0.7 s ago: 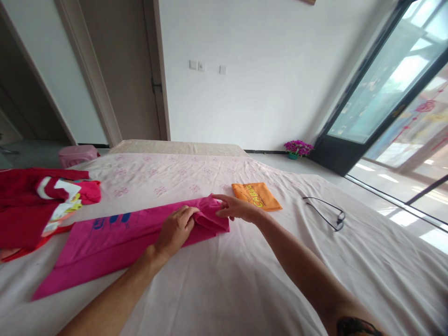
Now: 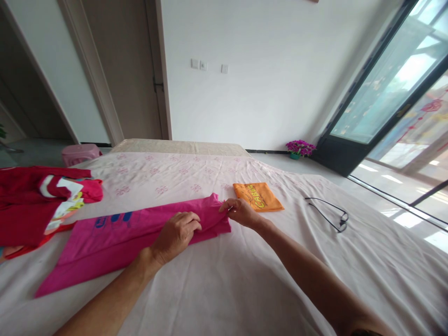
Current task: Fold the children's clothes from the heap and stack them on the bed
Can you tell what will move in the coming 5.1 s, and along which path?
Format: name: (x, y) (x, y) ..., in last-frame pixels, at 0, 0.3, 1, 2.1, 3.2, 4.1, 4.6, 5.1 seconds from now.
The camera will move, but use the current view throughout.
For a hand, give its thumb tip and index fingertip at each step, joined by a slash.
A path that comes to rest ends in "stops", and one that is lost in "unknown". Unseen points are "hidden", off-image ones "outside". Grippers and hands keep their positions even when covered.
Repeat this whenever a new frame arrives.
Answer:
pink T-shirt with blue print: (137, 239) (137, 238) (136, 235) (154, 233) (160, 229) (158, 229) (153, 231) (153, 231)
left hand: (193, 228)/(201, 232) (199, 227)/(205, 222) (195, 237)/(199, 217) (106, 234)/(112, 232) (128, 225)/(123, 210) (107, 231)/(101, 218) (79, 240)/(65, 238) unknown
right hand: (231, 215)/(219, 212) (231, 204)/(225, 201) (203, 209)/(204, 197) (205, 204)/(200, 200) (205, 209)/(211, 196) (189, 224)/(192, 205) stops

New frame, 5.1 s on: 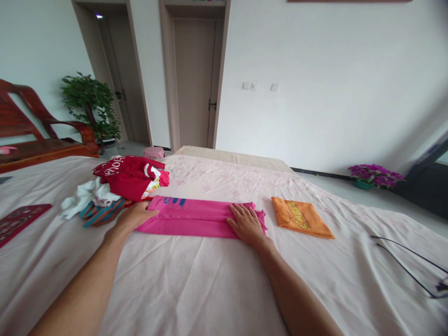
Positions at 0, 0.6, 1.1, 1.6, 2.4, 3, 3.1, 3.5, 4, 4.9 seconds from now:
pink T-shirt with blue print: (199, 217) (219, 220) (226, 221) (227, 220) (224, 220) (248, 226) (249, 221) (251, 218) (252, 219) (241, 220)
right hand: (228, 219)/(231, 206) (232, 216)/(232, 206) (232, 217)/(232, 206) (232, 217)/(231, 206) (232, 216)/(231, 208) (254, 193)/(240, 201) (255, 194)/(243, 203) (257, 209)/(254, 206) (268, 206)/(266, 196) (247, 221)/(242, 221)

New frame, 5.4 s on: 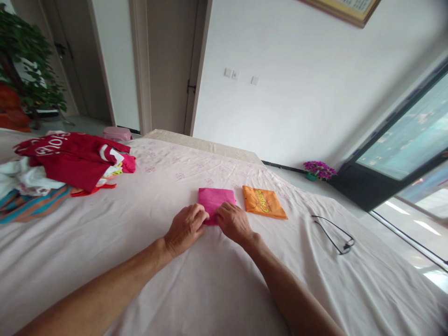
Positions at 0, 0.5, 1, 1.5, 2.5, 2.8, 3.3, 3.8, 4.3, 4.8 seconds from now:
pink T-shirt with blue print: (216, 203) (217, 205) (219, 206) (221, 206) (220, 211) (219, 209) (219, 208) (232, 199) (247, 188) (265, 197)
left hand: (202, 223)/(207, 220) (206, 220)/(206, 223) (203, 222)/(205, 226) (205, 222)/(211, 224) (219, 201)/(217, 193) (212, 201)/(209, 190) (191, 200)/(190, 186) (189, 199)/(189, 186) (190, 199)/(191, 189) (191, 199)/(192, 190)
right hand: (218, 215)/(217, 216) (227, 214)/(220, 213) (239, 220)/(233, 221) (239, 206)/(229, 199) (225, 200)/(225, 192) (228, 200)/(230, 193) (228, 203)/(233, 207) unknown

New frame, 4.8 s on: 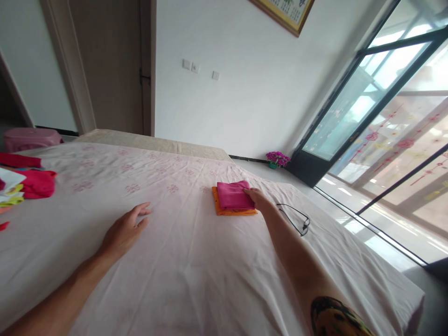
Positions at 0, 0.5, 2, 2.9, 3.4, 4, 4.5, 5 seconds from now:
red T-shirt with white lettering: (15, 162) (15, 162) (15, 162) (15, 162) outside outside (95, 224) (93, 226)
left hand: (146, 218)/(148, 205) (147, 218)/(150, 207) (146, 219)/(154, 214) (143, 232)/(151, 217) (10, 192)/(21, 175) (11, 151)/(12, 146) (97, 216)/(101, 202) (88, 221)/(84, 211)
right hand: (242, 188)/(245, 190) (240, 190)/(244, 193) (217, 195)/(218, 187) (171, 219)/(172, 208) (172, 218)/(172, 208) (172, 217)/(170, 207) (177, 207)/(173, 206) (167, 220)/(167, 210)

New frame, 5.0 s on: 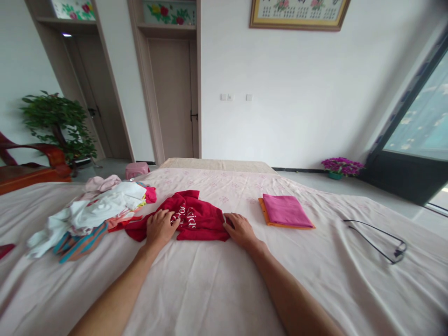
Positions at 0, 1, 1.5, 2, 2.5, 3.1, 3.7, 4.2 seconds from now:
red T-shirt with white lettering: (188, 218) (188, 219) (187, 218) (185, 217) (185, 218) (211, 236) (206, 237) (212, 217)
left hand: (177, 219)/(173, 213) (176, 218)/(174, 215) (170, 215)/(171, 215) (163, 211)/(164, 209) (171, 212)/(169, 213) (180, 214)/(181, 215) (172, 207)/(173, 208) (159, 180)/(157, 177)
right hand: (225, 224)/(223, 216) (225, 224)/(222, 218) (225, 223)/(222, 219) (225, 223)/(222, 220) (222, 227)/(220, 219) (241, 207)/(237, 214) (214, 221)/(213, 219) (244, 177)/(244, 173)

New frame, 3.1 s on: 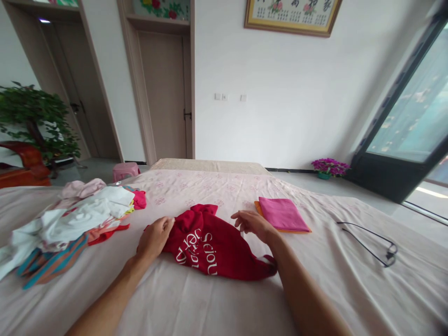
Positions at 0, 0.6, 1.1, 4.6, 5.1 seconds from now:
pink T-shirt with blue print: (283, 214) (283, 214) (283, 214) (281, 213) (290, 202)
red T-shirt with white lettering: (206, 245) (200, 248) (207, 226) (188, 216) (188, 216)
folded orange shirt with yellow print: (281, 229) (281, 229) (281, 229) (278, 227) (286, 214)
left hand: (172, 222)/(174, 223) (163, 215)/(164, 215) (148, 184)/(147, 181) unknown
right hand: (239, 213)/(234, 220) (210, 229)/(208, 226) (241, 180)/(241, 176) (285, 206)/(289, 211) (290, 195)/(293, 200)

